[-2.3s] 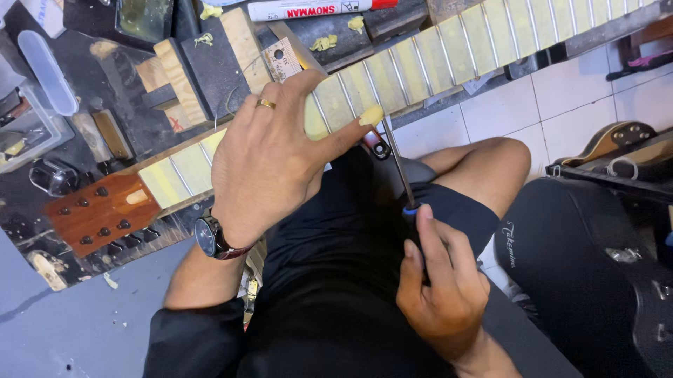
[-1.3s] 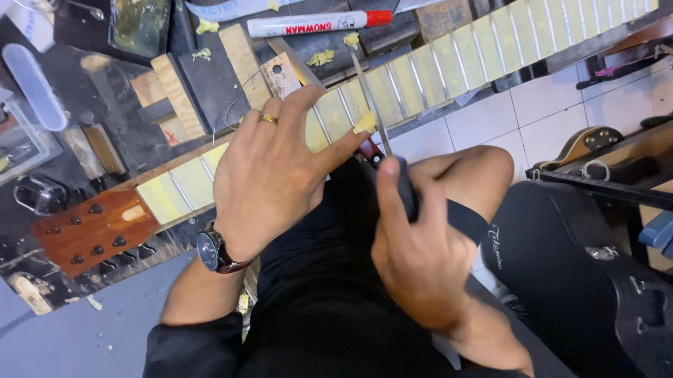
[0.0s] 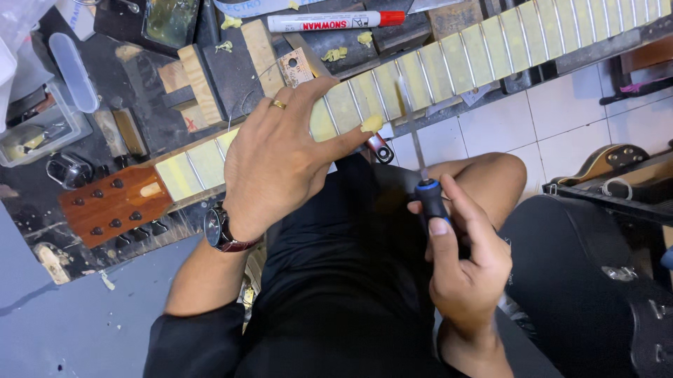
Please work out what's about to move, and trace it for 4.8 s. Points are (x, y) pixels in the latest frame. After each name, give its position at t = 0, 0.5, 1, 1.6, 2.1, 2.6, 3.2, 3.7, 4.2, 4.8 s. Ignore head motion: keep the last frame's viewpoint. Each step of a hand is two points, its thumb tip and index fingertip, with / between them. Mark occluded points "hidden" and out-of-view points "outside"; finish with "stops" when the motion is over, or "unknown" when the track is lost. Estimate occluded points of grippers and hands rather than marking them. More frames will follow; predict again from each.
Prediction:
metal file with black and blue handle: (424, 174) (392, 124) (396, 119) (397, 135) (404, 164) (410, 178) (408, 180) (410, 160) (391, 130) (400, 166)
left hand: (320, 134)/(366, 129) (320, 128)/(365, 129) (319, 137)/(366, 124) (315, 130)/(372, 117) (312, 136)/(367, 121) (316, 131)/(363, 121) (317, 129)/(368, 130) (324, 133)/(366, 134) (315, 136)/(369, 130) (314, 137)/(365, 126)
right hand: (444, 217)/(449, 178) (407, 178)/(407, 148) (412, 166)/(410, 125) (412, 179)/(413, 140) (420, 206)/(419, 169) (423, 218)/(423, 177) (424, 219)/(423, 188) (428, 208)/(429, 168) (405, 180)/(407, 140) (409, 209)/(412, 179)

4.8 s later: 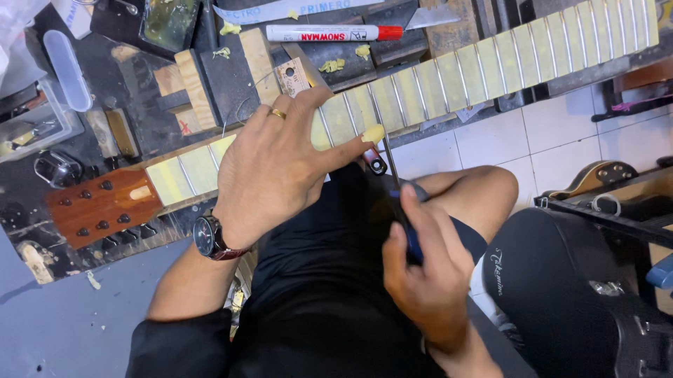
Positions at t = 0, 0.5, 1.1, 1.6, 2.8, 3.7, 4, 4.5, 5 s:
metal file with black and blue handle: (394, 180) (394, 169) (390, 143) (407, 168) (401, 179) (398, 144) (400, 176) (395, 158) (392, 141)
left hand: (309, 145)/(361, 137) (311, 147)/(361, 137) (317, 143)/(366, 132) (326, 141)/(362, 137) (317, 136)/(365, 137) (320, 140)/(362, 140) (315, 139)/(362, 139) (315, 140)/(365, 135) (316, 152)/(365, 129)
right hand: (401, 222)/(406, 193) (408, 214)/(412, 179) (402, 197)/(408, 153) (416, 218)/(424, 176) (421, 226)/(424, 184) (402, 189)/(406, 148) (410, 224)/(419, 189) (400, 208)/(408, 170) (405, 189)/(414, 143)

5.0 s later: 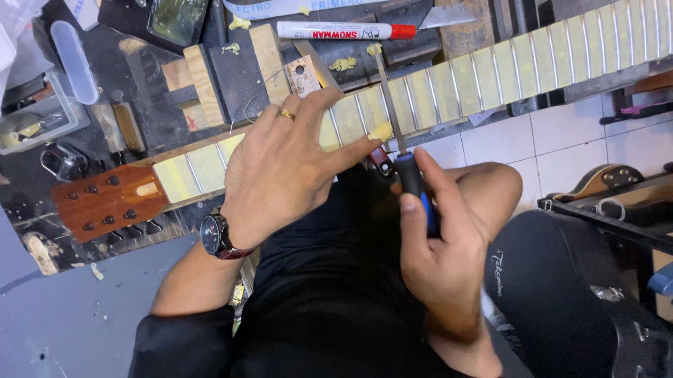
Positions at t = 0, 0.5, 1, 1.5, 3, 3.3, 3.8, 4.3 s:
metal file with black and blue handle: (402, 146) (397, 134) (397, 132) (402, 155) (400, 154) (400, 162) (400, 132) (417, 218)
left hand: (323, 154)/(374, 132) (322, 153)/(372, 128) (323, 149)/(369, 139) (326, 142)/(372, 143) stops
right hand: (413, 195)/(423, 148) (410, 196)/(419, 147) (411, 192)/(419, 142) (419, 208)/(426, 165) (412, 213)/(423, 168) (411, 218)/(421, 177) (412, 191)/(418, 145) (426, 260)/(432, 218)

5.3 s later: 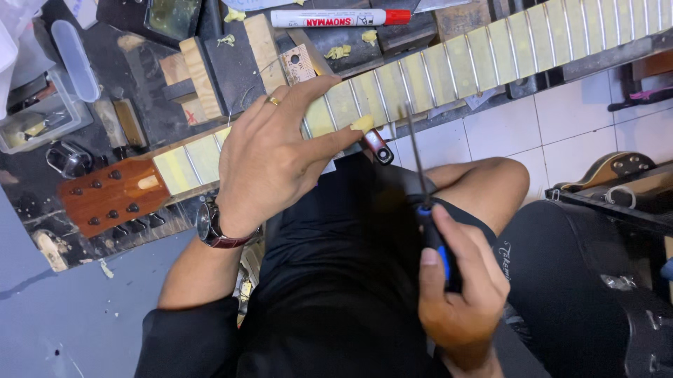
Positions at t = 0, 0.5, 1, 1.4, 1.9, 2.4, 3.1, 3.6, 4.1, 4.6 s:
metal file with black and blue handle: (425, 194) (411, 202) (407, 188) (405, 188) (392, 133) (395, 145) (402, 178) (387, 124) (404, 162) (411, 199)
left hand: (335, 125)/(356, 131) (310, 124)/(370, 121) (319, 124)/(373, 117) (315, 129)/(369, 126) (314, 128)/(369, 119) (317, 127)/(370, 114) (324, 121)/(371, 116) (323, 122)/(360, 118) (320, 125)/(377, 117) (323, 123)/(371, 123)
right hand: (439, 243)/(443, 205) (412, 242)/(415, 212) (414, 225)/(426, 192) (412, 231)/(416, 201) (396, 189)/(396, 154) (405, 193)/(414, 152) (409, 224)/(419, 189) (393, 175)/(400, 131) (406, 210)/(416, 174) (410, 234)/(408, 211)

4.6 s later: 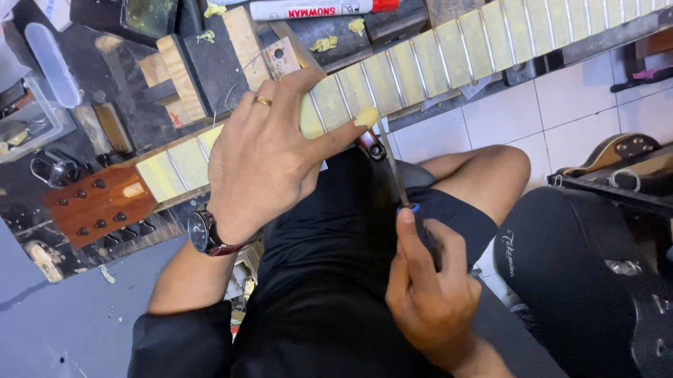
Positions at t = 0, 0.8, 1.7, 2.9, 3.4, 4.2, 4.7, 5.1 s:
metal file with black and blue handle: (405, 198) (399, 186) (394, 175) (430, 177) (407, 194) (392, 139) (385, 119) (415, 171)
left hand: (309, 124)/(359, 122) (304, 141)/(360, 116) (302, 133)/(365, 110) (357, 130)/(363, 84) (312, 128)/(357, 123) (311, 122)/(356, 122) (320, 117)/(359, 118) (304, 128)/(358, 117)
right hand: (406, 234)/(403, 211) (403, 227)/(410, 187) (399, 220)/(407, 183) (446, 221)/(452, 180) (430, 234)/(427, 192) (405, 182)/(405, 143) (398, 168)/(396, 129) (425, 218)/(432, 179)

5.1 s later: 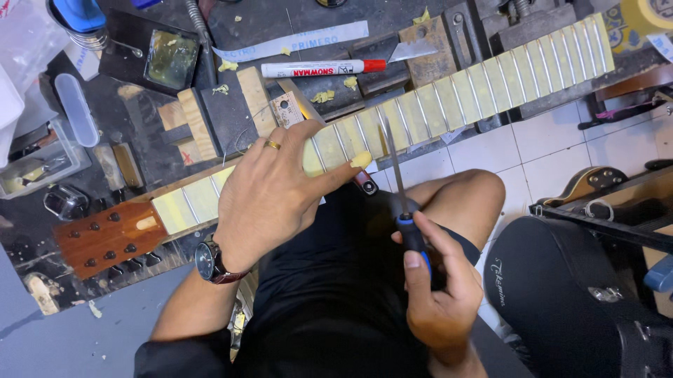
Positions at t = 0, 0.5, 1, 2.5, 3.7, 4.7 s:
metal file with black and blue handle: (404, 208) (408, 216) (399, 219) (387, 187) (396, 185) (427, 213)
left hand: (307, 169)/(354, 160) (306, 175)/(354, 161) (315, 173)/(353, 168) (310, 162)/(354, 165) (322, 170)/(349, 170) (319, 163)/(347, 173)
right hand: (413, 249)/(419, 214) (409, 262)/(422, 224) (412, 264)/(419, 227) (400, 233)/(401, 199) (411, 226)/(412, 186) (436, 257)/(445, 221)

